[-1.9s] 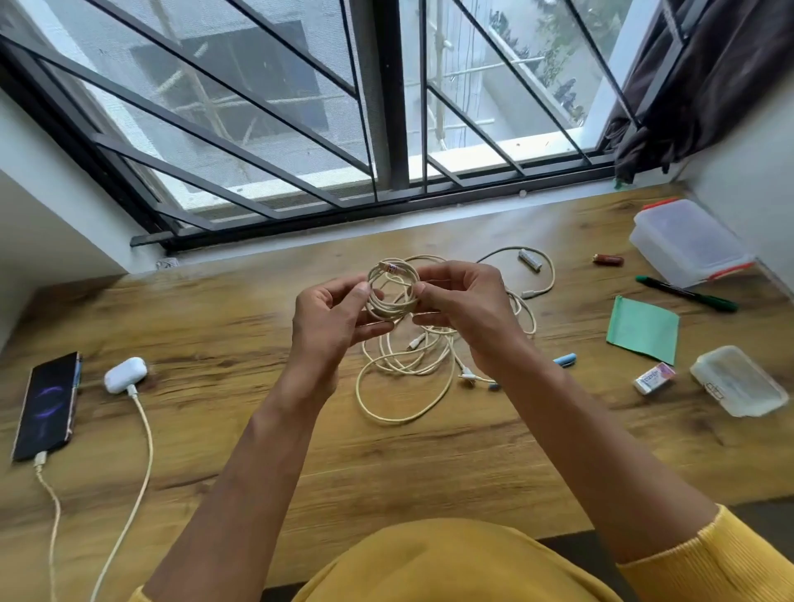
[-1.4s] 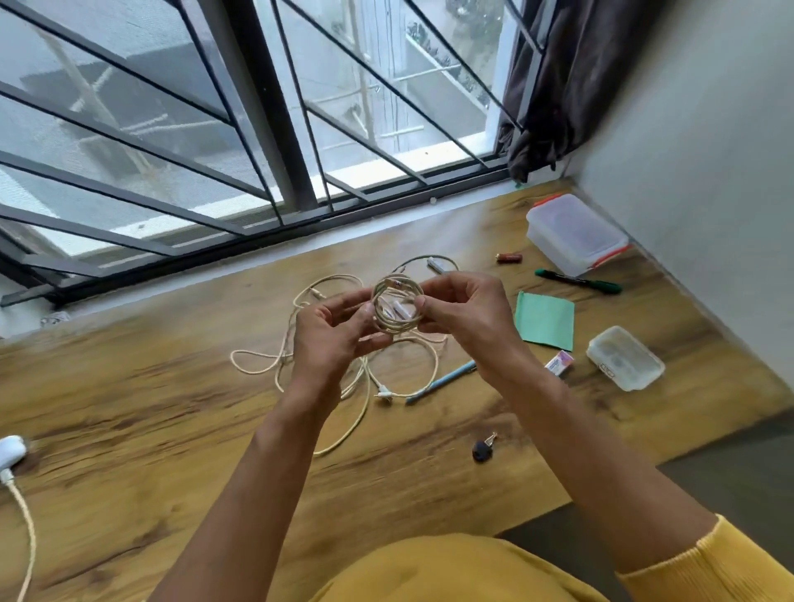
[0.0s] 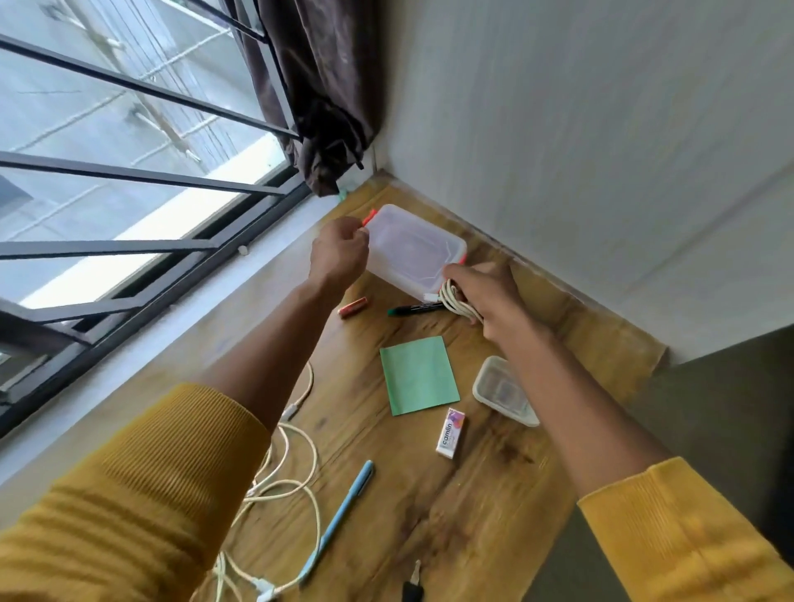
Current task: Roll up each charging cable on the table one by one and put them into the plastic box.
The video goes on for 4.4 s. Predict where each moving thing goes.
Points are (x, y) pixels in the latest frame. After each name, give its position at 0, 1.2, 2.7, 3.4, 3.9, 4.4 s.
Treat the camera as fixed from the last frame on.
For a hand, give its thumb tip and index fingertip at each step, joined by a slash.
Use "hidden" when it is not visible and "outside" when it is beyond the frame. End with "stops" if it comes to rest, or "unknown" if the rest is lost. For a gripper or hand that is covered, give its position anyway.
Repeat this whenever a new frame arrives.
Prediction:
beige charging cable: (459, 302) (233, 557) outside outside outside outside
clear plastic box with red latches: (412, 256) (94, 600) outside outside outside outside
clear plastic box lid: (414, 248) (83, 599) outside outside outside outside
left hand: (359, 229)/(374, 232) outside outside outside outside outside
right hand: (445, 270)/(451, 285) (179, 496)/(207, 531) outside outside outside outside

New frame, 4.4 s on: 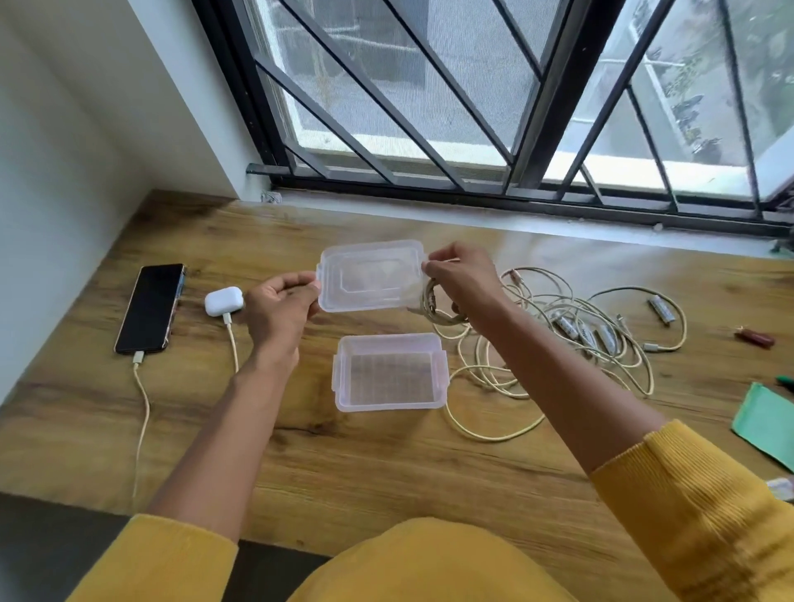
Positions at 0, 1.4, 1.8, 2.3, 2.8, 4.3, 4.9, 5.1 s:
beige charging cable: (439, 305) (380, 363) (381, 378) (366, 383) (384, 391) stops
beige charging cable: hidden hidden hidden hidden hidden (510, 229) (549, 299) (538, 300)
clear plastic box lid: (371, 276) (365, 310) stops
left hand: (317, 286)/(313, 278) (367, 360)/(347, 337) (368, 358)/(351, 337) (326, 364)/(332, 351) (353, 359)/(351, 338) (439, 212)/(449, 208) (493, 288)/(504, 236) (539, 301)/(562, 270)
right hand: (427, 266)/(430, 265) (393, 344)/(389, 343) (395, 362)/(386, 355) (393, 370)/(390, 369) (420, 356)/(411, 346) (577, 303)/(570, 325) (571, 300)/(537, 321) (554, 306)/(552, 337)

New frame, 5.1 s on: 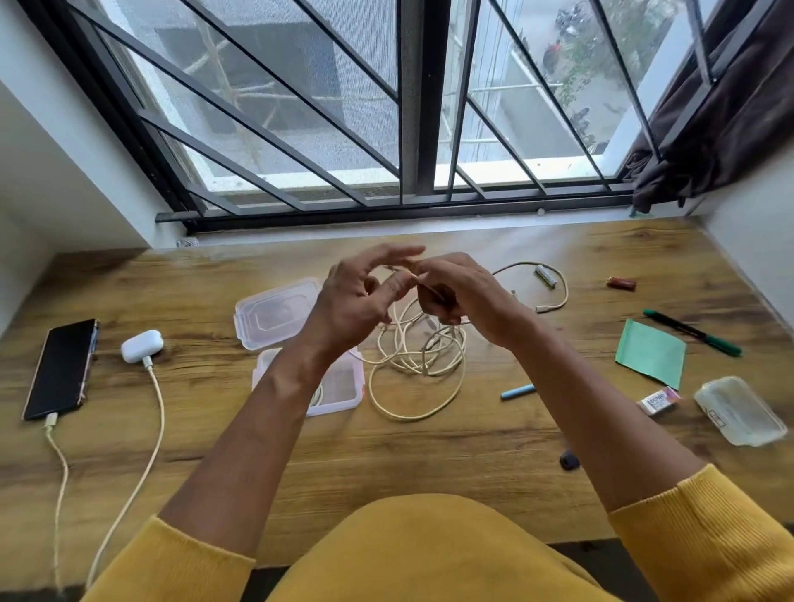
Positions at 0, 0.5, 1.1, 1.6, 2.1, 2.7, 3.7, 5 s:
beige charging cable: (407, 273) (391, 259) (395, 269) (437, 268) (409, 289) (394, 264) (410, 281) (439, 210)
left hand: (408, 274)/(421, 245) (373, 251)/(375, 258) (383, 271)/(393, 291) (434, 332)/(426, 365) (390, 280)/(393, 296) (375, 244)/(374, 275) (391, 245)/(388, 246) (417, 263)/(429, 261)
right hand: (423, 276)/(422, 301) (413, 284)/(409, 301) (425, 242)/(385, 254) (434, 230)/(420, 200) (425, 293)/(397, 299) (402, 268)/(377, 288) (409, 240)/(380, 293) (433, 214)/(416, 200)

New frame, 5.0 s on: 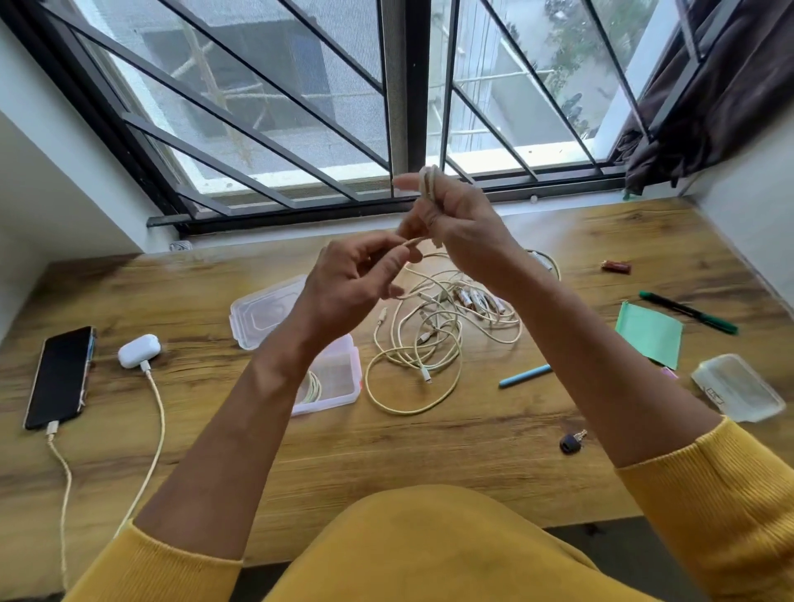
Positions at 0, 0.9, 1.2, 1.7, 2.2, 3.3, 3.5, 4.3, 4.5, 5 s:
beige charging cable: (427, 199) (417, 188) (429, 206) (423, 230) (391, 266) (386, 270) (376, 274) (366, 277) (363, 277) (374, 273)
left hand: (407, 254)/(418, 251) (383, 225)/(390, 256) (417, 245)/(425, 263) (413, 262)/(401, 278) (373, 236)/(369, 252) (372, 272)/(377, 266) (362, 265)/(366, 263) (348, 270)/(354, 272) (349, 269)/(352, 266) (354, 268)/(359, 264)
right hand: (420, 203)/(403, 190) (438, 177)/(434, 198) (433, 163)/(402, 161) (417, 238)/(399, 242) (387, 238)/(378, 299) (387, 246)/(391, 276) (378, 255)/(371, 268) (392, 268)/(382, 262) (378, 266)/(378, 259) (391, 259)/(383, 239)

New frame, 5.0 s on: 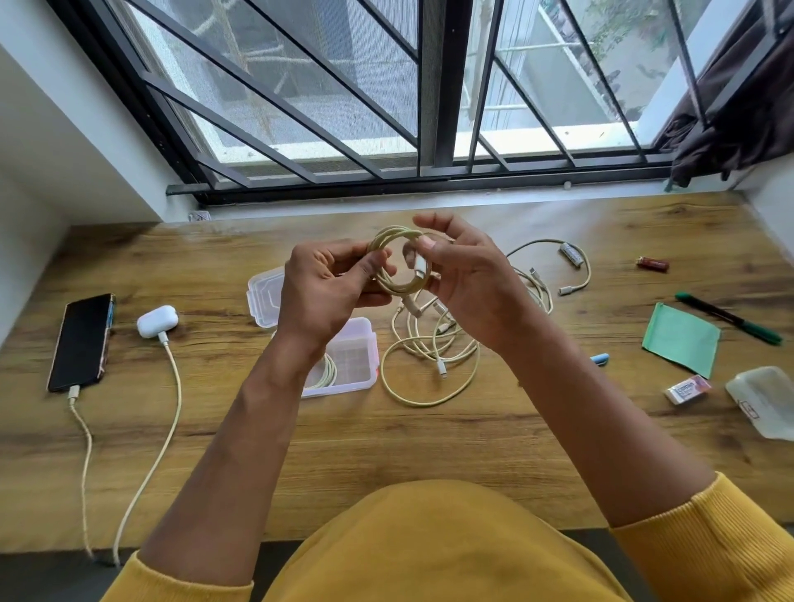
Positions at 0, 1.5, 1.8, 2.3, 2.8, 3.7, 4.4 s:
beige charging cable: (401, 261) (395, 268) (391, 262) (364, 294) (325, 337) (332, 359) hidden
left hand: (380, 254)/(385, 250) (390, 290)/(384, 257) (378, 273)/(366, 251) (351, 298)/(353, 297) (312, 338)/(311, 335) (325, 347)/(321, 372) (379, 324)/(382, 324)
right hand: (421, 247)/(412, 225) (410, 268)/(409, 263) (406, 258)/(406, 261) (384, 283)/(392, 280) (348, 321)/(350, 316) (350, 337)/(348, 330) (433, 340)/(446, 336)

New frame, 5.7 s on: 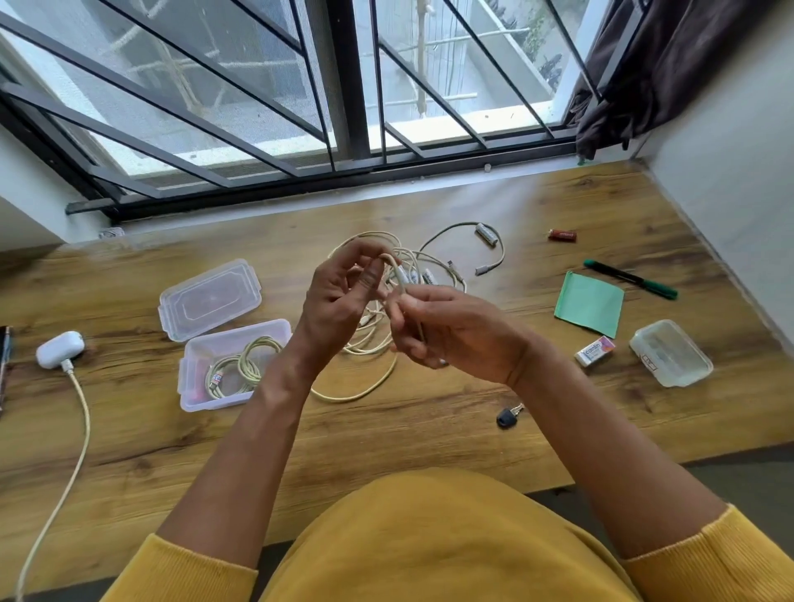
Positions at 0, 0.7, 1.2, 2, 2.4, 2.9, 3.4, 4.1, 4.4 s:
beige charging cable: (392, 283) (444, 243) (419, 256) (429, 179) (437, 205) (430, 212) (399, 224) (404, 203) (402, 192)
left hand: (386, 264)/(395, 262) (420, 298)/(437, 294) (402, 251)/(418, 219) (392, 225)/(401, 247) (450, 282)/(445, 260) (403, 242)/(410, 208) (383, 232)/(416, 204) (393, 242)/(395, 256) (374, 219)/(384, 242)
right hand: (402, 302)/(390, 326) (450, 207)/(422, 187) (417, 246)/(408, 276) (461, 162)/(448, 185) (446, 160)/(418, 153) (423, 210)/(416, 227) (407, 231)/(415, 260) (433, 179)/(456, 204) (434, 168)/(458, 201)

